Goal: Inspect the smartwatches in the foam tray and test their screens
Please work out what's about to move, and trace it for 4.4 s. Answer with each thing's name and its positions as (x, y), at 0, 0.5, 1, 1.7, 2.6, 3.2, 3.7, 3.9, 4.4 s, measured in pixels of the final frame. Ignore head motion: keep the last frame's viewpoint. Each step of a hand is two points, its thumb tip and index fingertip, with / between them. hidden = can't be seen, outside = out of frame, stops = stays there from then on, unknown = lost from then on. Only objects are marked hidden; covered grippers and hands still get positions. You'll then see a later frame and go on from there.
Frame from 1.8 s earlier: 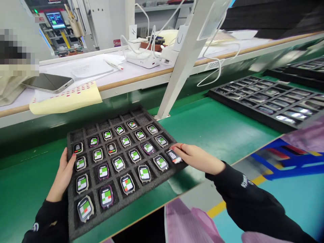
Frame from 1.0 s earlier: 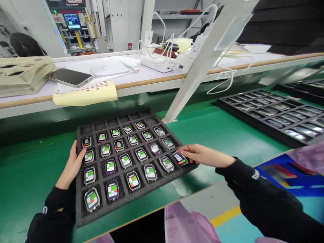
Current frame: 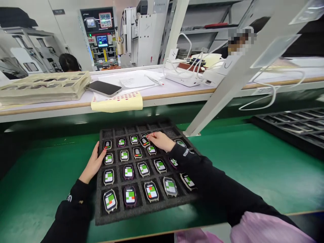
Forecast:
smartwatch with dark text screen and red-green buttons: (137, 153) (137, 153) (137, 153) (137, 153) (137, 153) (139, 155) (137, 155) (134, 160) (134, 160)
right hand: (145, 135)/(148, 139) (152, 137)/(147, 139) (160, 132)/(154, 145) (152, 141)/(146, 150) (135, 146)/(139, 148) (136, 148)/(137, 153) (133, 148)/(134, 154) (136, 144)/(134, 150) (161, 122)/(159, 130)

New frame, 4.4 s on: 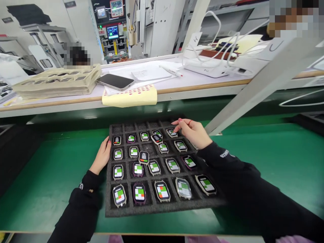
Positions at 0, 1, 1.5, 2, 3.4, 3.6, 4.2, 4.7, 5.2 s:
smartwatch with dark text screen and red-green buttons: (117, 140) (117, 140) (117, 140) (117, 140) (119, 140) (116, 138) (110, 145) stops
right hand: (176, 118)/(172, 126) (191, 118)/(180, 127) (189, 119)/(178, 128) (187, 120)/(178, 129) (183, 124)/(175, 132) (183, 124)/(175, 133) (182, 125)/(175, 133) (191, 120)/(184, 127) (190, 120)/(184, 127)

